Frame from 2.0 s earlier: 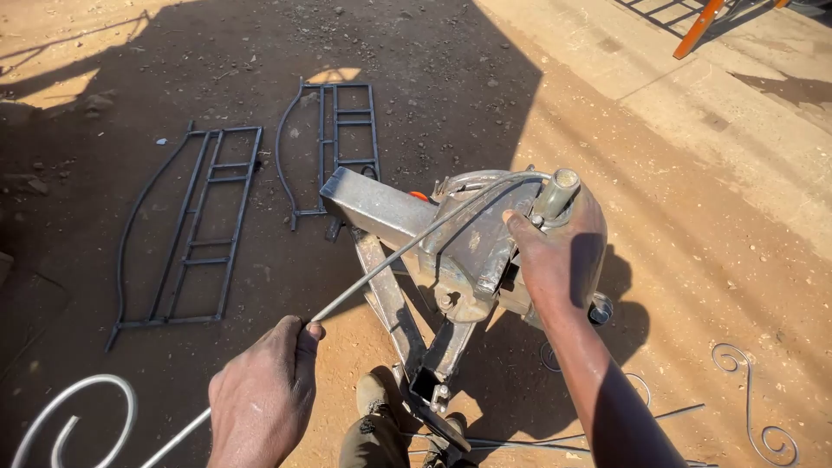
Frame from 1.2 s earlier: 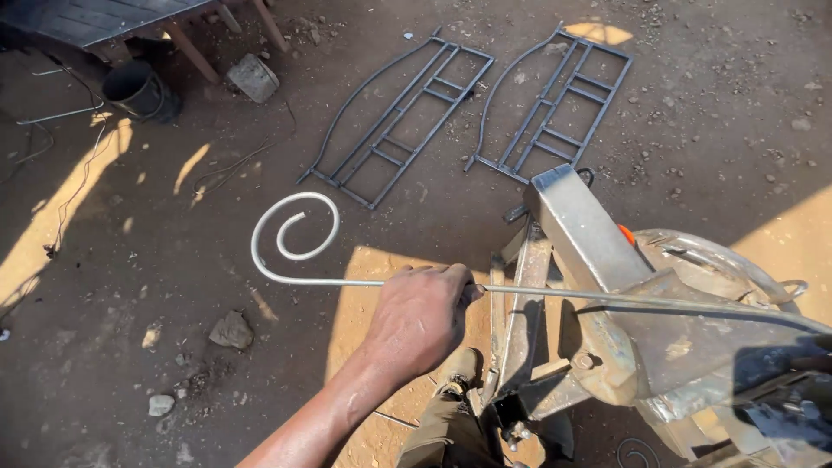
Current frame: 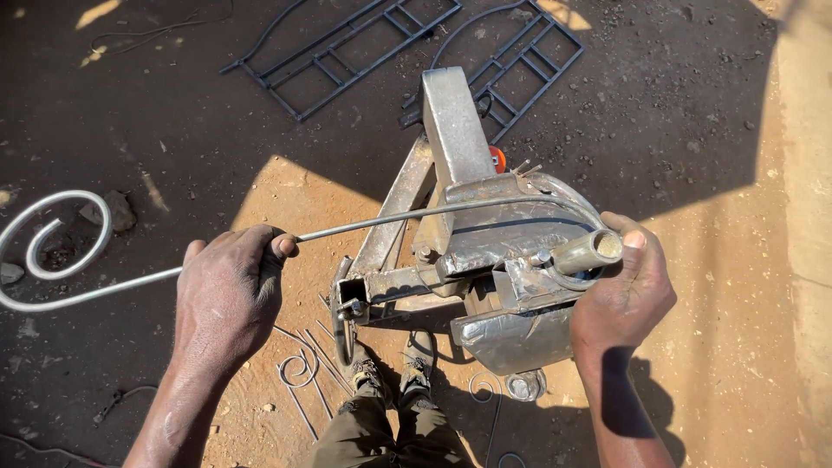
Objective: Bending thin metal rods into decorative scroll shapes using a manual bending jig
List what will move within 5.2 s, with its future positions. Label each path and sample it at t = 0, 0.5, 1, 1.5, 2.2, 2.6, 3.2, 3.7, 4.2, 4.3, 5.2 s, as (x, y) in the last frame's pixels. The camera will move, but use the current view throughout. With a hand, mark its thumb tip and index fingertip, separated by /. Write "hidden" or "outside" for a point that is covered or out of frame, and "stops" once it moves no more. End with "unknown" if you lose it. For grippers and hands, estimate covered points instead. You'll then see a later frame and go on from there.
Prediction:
thin metal rod with scrolled ends: (318, 234) (326, 285) (343, 260) (329, 241) (340, 259) (366, 313) (398, 380) (425, 396) (451, 399) (457, 403) (451, 406)
left hand: (295, 233)/(291, 257) (299, 286)/(299, 307) (279, 262)/(283, 290) (279, 240)/(280, 265) (272, 277)/(286, 295) (311, 333)/(323, 354) (371, 404)/(371, 420) (404, 420)/(410, 439) (427, 443)/(433, 441) (435, 446)/(442, 445) (437, 426)/(445, 436)
right hand: (648, 239)/(604, 222) (663, 253)/(618, 232) (627, 224)/(591, 211) (592, 175)/(554, 188) (592, 153)/(559, 185) (591, 147)/(575, 173) (568, 145)/(563, 178) (570, 144)/(531, 178) (584, 127)/(528, 185) (580, 128)/(529, 185) (534, 187)/(515, 198)

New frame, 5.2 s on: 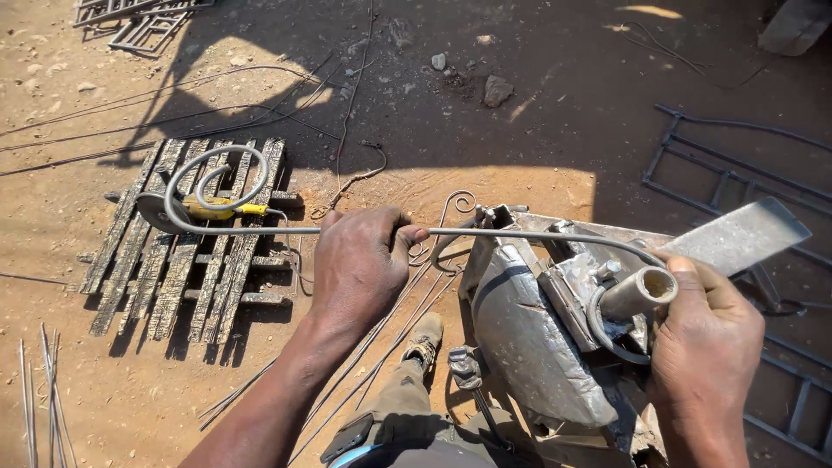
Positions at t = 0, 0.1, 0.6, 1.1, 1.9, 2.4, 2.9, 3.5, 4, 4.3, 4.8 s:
thin metal rod with scrolled ends: (435, 231) (440, 224) (434, 207) (408, 212) (383, 260) (385, 323) (401, 391) (419, 422) (397, 406) (393, 396) (409, 371)
left hand: (419, 228)/(411, 242) (426, 218)/(412, 232) (417, 189)/(416, 195) (313, 102)/(297, 140) (219, 165)/(206, 214) (169, 275)/(166, 337) (143, 391)/(158, 443) outside unknown
right hand: (675, 262)/(652, 252) (669, 262)/(660, 251) (662, 270)/(657, 260) (662, 273)/(648, 263) (658, 269)/(649, 258) (650, 274)/(644, 259) (715, 288)/(664, 265) (744, 295)/(686, 266) (721, 279)/(673, 270) (704, 273)/(671, 269) (685, 282)/(670, 272)

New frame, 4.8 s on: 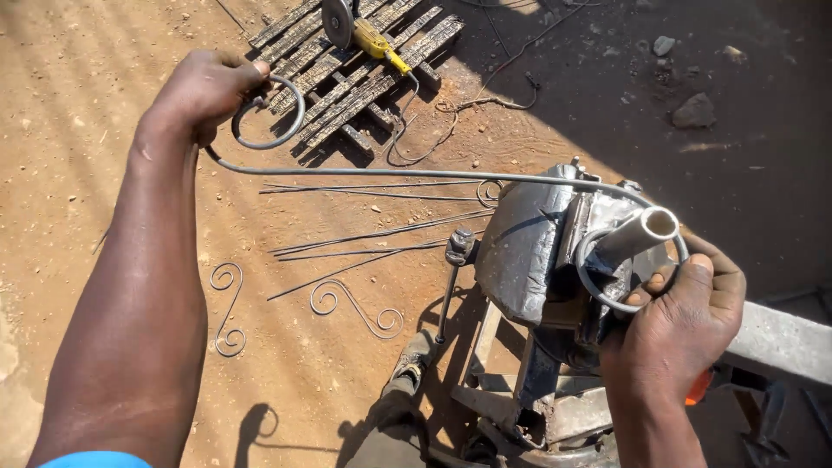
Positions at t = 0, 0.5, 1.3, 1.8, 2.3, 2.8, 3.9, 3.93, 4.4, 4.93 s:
thin metal rod with scrolled ends: (429, 173) (441, 168) (384, 193) (366, 236) (359, 273) (372, 264) (396, 329) (398, 328) (401, 336) (397, 326)
left hand: (264, 65)/(263, 83) (265, 61)/(297, 68) (204, 113)/(230, 111) (168, 185)/(185, 175) (147, 245)/(169, 229) (180, 238)/(199, 223) (182, 357)/(201, 334) (182, 361)/(201, 338) (190, 388)/(205, 365) (191, 369)/(205, 354)
right hand: (692, 263)/(687, 243) (704, 259)/(692, 241) (672, 232)/(682, 230) (685, 215)/(666, 202) (686, 212)/(657, 200) (688, 202)/(649, 200) (416, 276)/(455, 298) (417, 279)/(456, 299) (420, 290)/(466, 314) (425, 296)/(458, 304)

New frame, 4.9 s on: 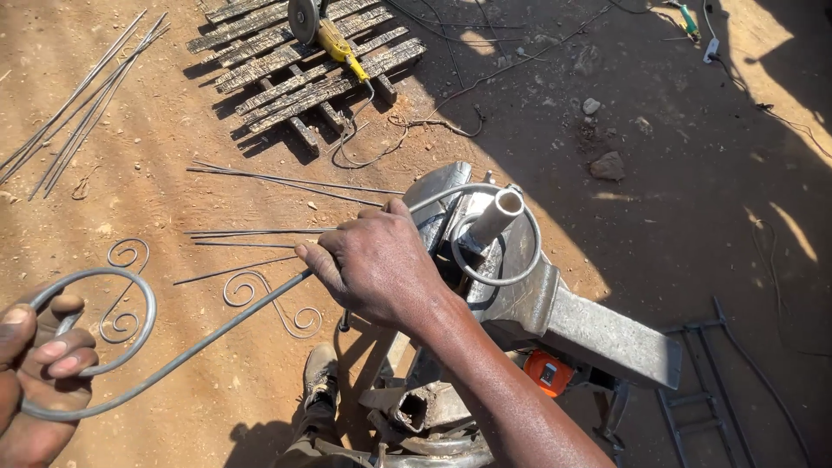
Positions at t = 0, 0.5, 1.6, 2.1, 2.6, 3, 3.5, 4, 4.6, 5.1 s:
thin metal rod with scrolled ends: (279, 291) (298, 262) (298, 244) (298, 237) (328, 232) (329, 234) (321, 243) (314, 277) (323, 304) (345, 332)
left hand: (28, 312)/(52, 300) (35, 283)/(54, 276) (43, 189)/(98, 183) (33, 186)/(90, 190) (74, 224)/(61, 228) (44, 209)/(69, 227) (22, 227)/(60, 248) (22, 358)/(39, 325) outside/(27, 431) outside
right hand: (300, 250)/(338, 269) (566, 278)/(531, 285) (519, 187)/(498, 205) unknown

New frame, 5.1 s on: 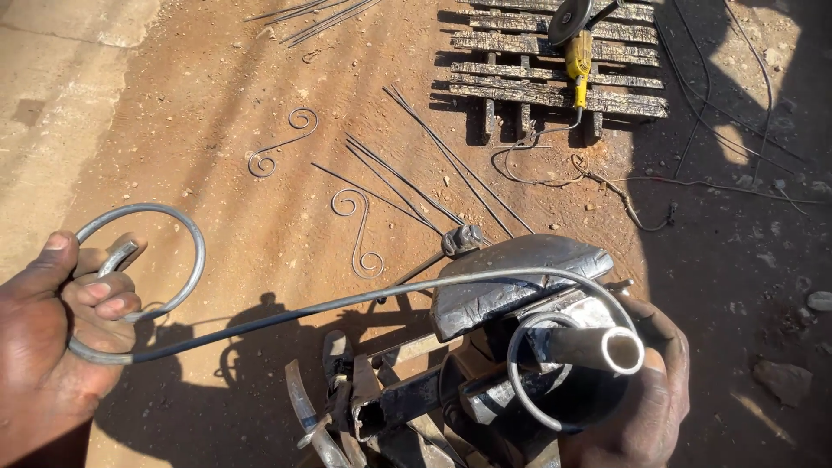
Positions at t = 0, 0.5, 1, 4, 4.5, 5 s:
thin metal rod with scrolled ends: (351, 300) (351, 321) (353, 334) (379, 243) (372, 230) (382, 240)
left hand: (67, 234)/(84, 261) (42, 307)/(56, 315) (57, 311)/(71, 325) (130, 197)/(147, 212) stops
right hand: (589, 349)/(607, 336) (622, 355)/(596, 320) (623, 356)/(612, 328) unknown

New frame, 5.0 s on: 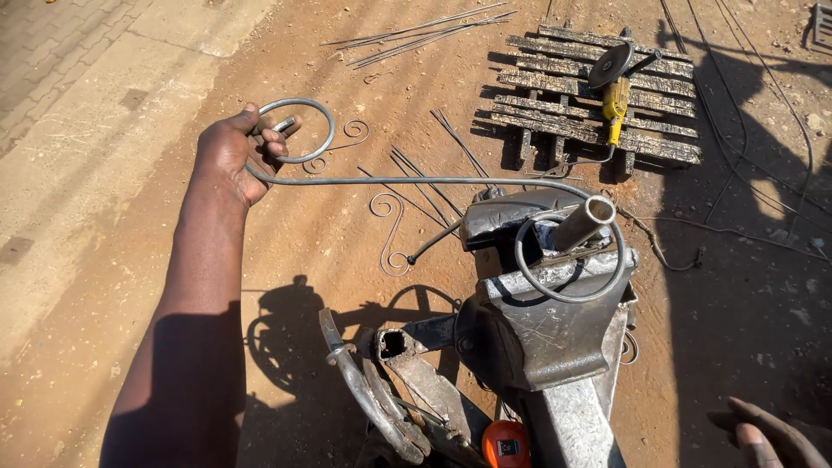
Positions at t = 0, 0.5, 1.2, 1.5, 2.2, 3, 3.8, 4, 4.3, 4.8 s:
thin metal rod with scrolled ends: (429, 181) (423, 184) (418, 196) (416, 205) (415, 207) (418, 186) (400, 217) (399, 228) (397, 249) (406, 250)
left hand: (255, 108)/(266, 120) (244, 118)/(256, 132) (209, 156)/(211, 152) (194, 177)/(196, 175) (203, 178)/(208, 176) (272, 89)/(290, 107) (240, 149)/(261, 168) (227, 173)/(252, 188) (220, 212)/(243, 223) (229, 212)/(259, 224)
right hand: (750, 395)/(735, 364) (614, 216)/(565, 199) (558, 217)/(557, 186) (552, 217)/(556, 185) (647, 200)/(572, 172) (538, 188)/(536, 217) (526, 194)/(530, 204) (524, 195)/(531, 202) (525, 193)/(531, 194) (560, 151)/(537, 170)

